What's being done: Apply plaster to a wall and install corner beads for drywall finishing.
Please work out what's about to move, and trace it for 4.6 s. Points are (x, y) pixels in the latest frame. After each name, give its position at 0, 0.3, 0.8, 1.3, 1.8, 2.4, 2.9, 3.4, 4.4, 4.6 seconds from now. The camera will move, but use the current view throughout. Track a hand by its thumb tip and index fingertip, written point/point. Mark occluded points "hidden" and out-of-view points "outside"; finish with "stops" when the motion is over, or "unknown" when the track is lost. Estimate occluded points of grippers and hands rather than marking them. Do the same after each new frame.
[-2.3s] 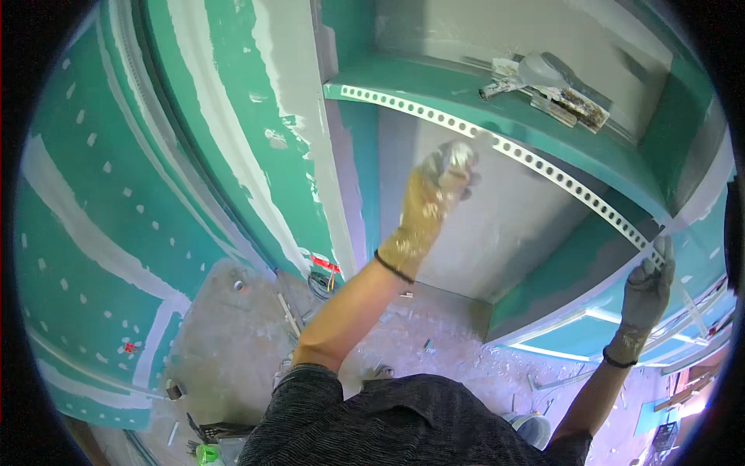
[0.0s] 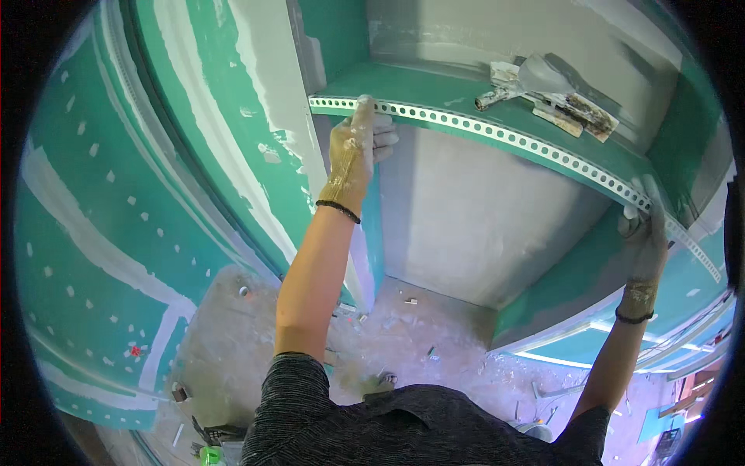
short white perforated corner bead: (501, 133) (559, 159) (579, 163) (614, 174) (645, 189) (664, 212) (667, 213) (669, 215) (630, 305) (616, 314)
left hand: (365, 95)/(385, 118) (378, 97)/(385, 112) (389, 89)/(385, 114) (660, 226)/(666, 194) (660, 214)/(658, 190) (656, 209)/(655, 186) (657, 210)/(655, 186) (659, 213)/(657, 188) (581, 299)/(587, 276) (572, 310)/(576, 291)
right hand: (659, 209)/(642, 178) (632, 198)/(618, 179) (627, 190)/(612, 183) (605, 180)/(591, 174) (597, 175)/(588, 169) (684, 231)/(694, 224) (691, 231)/(689, 231) (694, 231)/(691, 230) (681, 306)/(681, 308) (672, 315)/(674, 317)

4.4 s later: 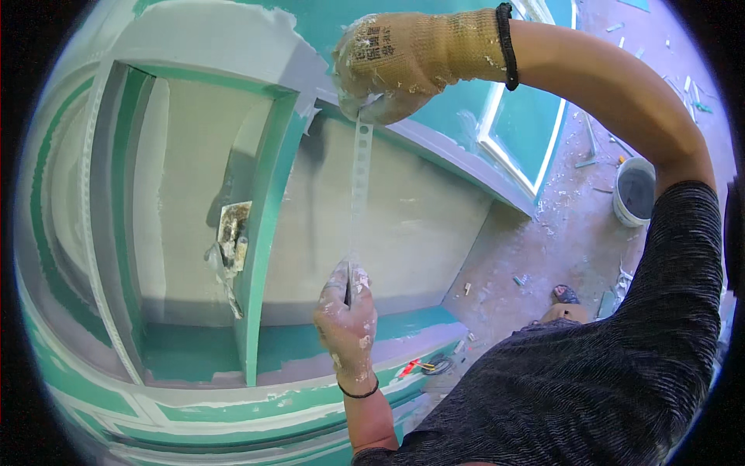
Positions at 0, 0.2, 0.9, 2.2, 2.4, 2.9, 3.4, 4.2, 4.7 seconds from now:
short white perforated corner bead: (355, 233) (363, 254) (372, 277) (396, 320) (403, 297) (405, 277) (399, 277) (300, 334) (266, 290)
left hand: (356, 285)/(342, 267) (370, 290)/(359, 276) (377, 301)/(379, 294) (405, 333)/(408, 312) (410, 321)/(412, 299) (399, 306)/(400, 292) (397, 312)/(398, 293) (326, 287)/(304, 257) (263, 327)/(249, 322)
right hand: (363, 109)/(374, 97) (375, 130)/(382, 117) (375, 227)/(362, 191) (405, 252)/(397, 245) (418, 213)/(408, 209) (411, 156)/(404, 155) (427, 176)/(406, 171) (340, 195)/(330, 209) (313, 104)/(304, 117)

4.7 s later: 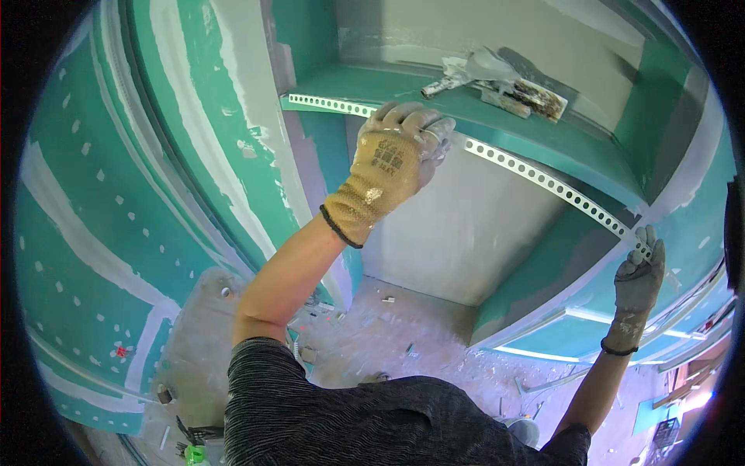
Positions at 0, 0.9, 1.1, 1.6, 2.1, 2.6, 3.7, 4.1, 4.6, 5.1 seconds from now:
short white perforated corner bead: (489, 153) (517, 147) (543, 155) (542, 149) (544, 145) (540, 146) (582, 282) (525, 248) (492, 243) (504, 253)
left hand: (439, 148)/(446, 126) (393, 116)/(393, 103) (394, 115)/(394, 99) (380, 110)/(381, 93) (379, 107)/(376, 90) (377, 114)/(385, 91) (498, 295)/(513, 264) (511, 286)/(502, 281) (472, 309)/(475, 298) (487, 323)/(494, 313)
right hand: (659, 247)/(646, 226) (613, 179)/(597, 185) (616, 182)/(596, 192) (614, 179)/(590, 187) (612, 176)/(589, 184) (614, 175)/(589, 183) (636, 282)/(616, 281) (706, 304)/(705, 307) (704, 292)/(705, 295) (704, 291)/(704, 293)

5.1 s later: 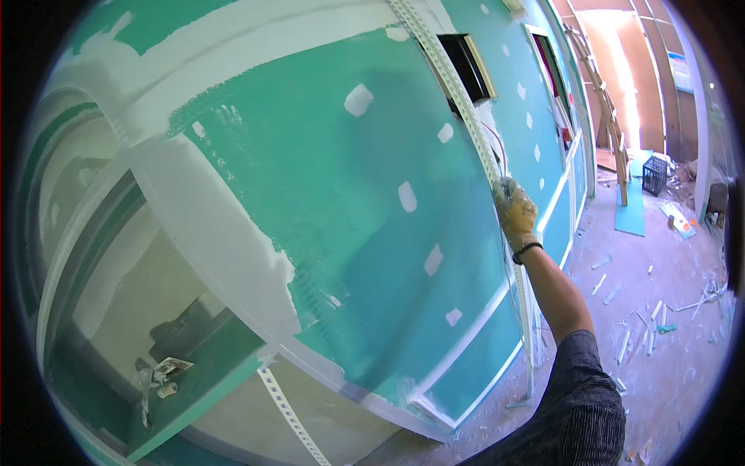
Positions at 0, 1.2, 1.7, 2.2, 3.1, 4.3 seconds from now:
short white perforated corner bead: (305, 436) outside outside outside outside outside
long white perforated corner bead: (494, 177) hidden hidden (511, 428) (345, 427) outside

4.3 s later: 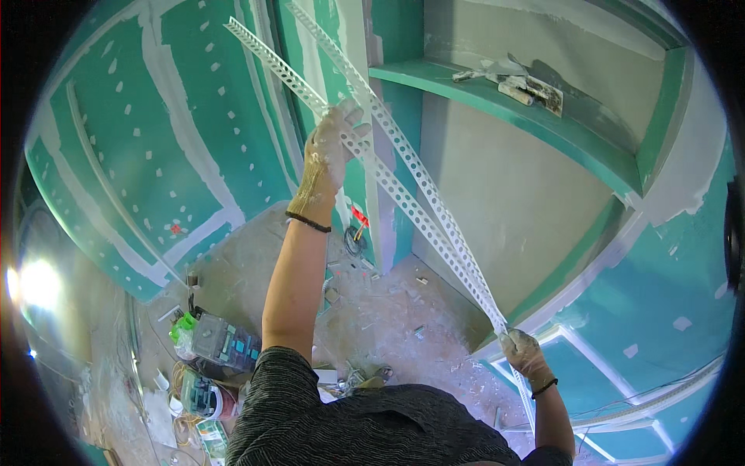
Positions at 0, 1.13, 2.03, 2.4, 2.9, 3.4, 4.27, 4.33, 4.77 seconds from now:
short white perforated corner bead: (390, 183) (402, 167) (370, 118) (368, 113) (360, 122) (351, 116) (372, 194) (372, 199) (372, 216)
long white perforated corner bead: (448, 224) (413, 212) (399, 190) (407, 194) (399, 198) (393, 193) (427, 277) (431, 290) (436, 317)
left hand: (329, 104)/(351, 103) (347, 111)/(367, 106) (359, 124)/(371, 119) (356, 125)/(372, 121) (356, 124)/(367, 123) (354, 123)/(363, 122) (336, 106)/(339, 100) (336, 105)/(339, 97) (328, 80)/(337, 80)
right hand: (504, 338)/(505, 335) (521, 313)/(524, 296) (455, 227)/(456, 225) (446, 236)/(450, 233) (427, 239)/(433, 239) (419, 227)/(429, 223) (502, 291)/(506, 282) (501, 309)/(506, 300) (487, 357)/(491, 349)

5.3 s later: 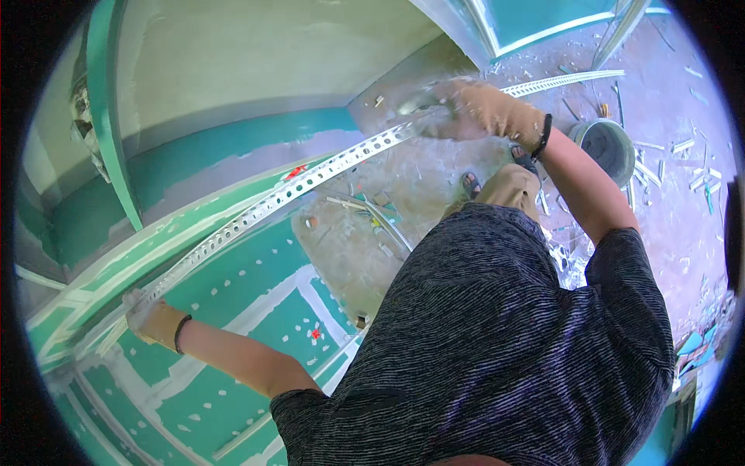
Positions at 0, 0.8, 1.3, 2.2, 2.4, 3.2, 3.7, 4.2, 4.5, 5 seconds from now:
short white perforated corner bead: (250, 218) (231, 243) (211, 246) (156, 231) (127, 257) (92, 294) (121, 285) (125, 193) (99, 174) (103, 122)
long white perforated corner bead: (390, 137) (349, 164) (335, 151) (327, 90) (278, 86) hidden outside hidden hidden hidden
left hand: (141, 310)/(142, 302) (112, 338)/(108, 326) (103, 383)/(98, 374) (140, 387)/(136, 383) (141, 410)/(137, 407) (170, 412)/(166, 408) (161, 403)/(155, 401) (146, 391)/(145, 396) (158, 350)/(150, 353) (154, 314)/(142, 312)
right hand: (425, 130)/(409, 106) (365, 164)/(362, 138) (355, 149)/(346, 123) (336, 120)/(283, 76) (288, 101)/(224, 66) unknown

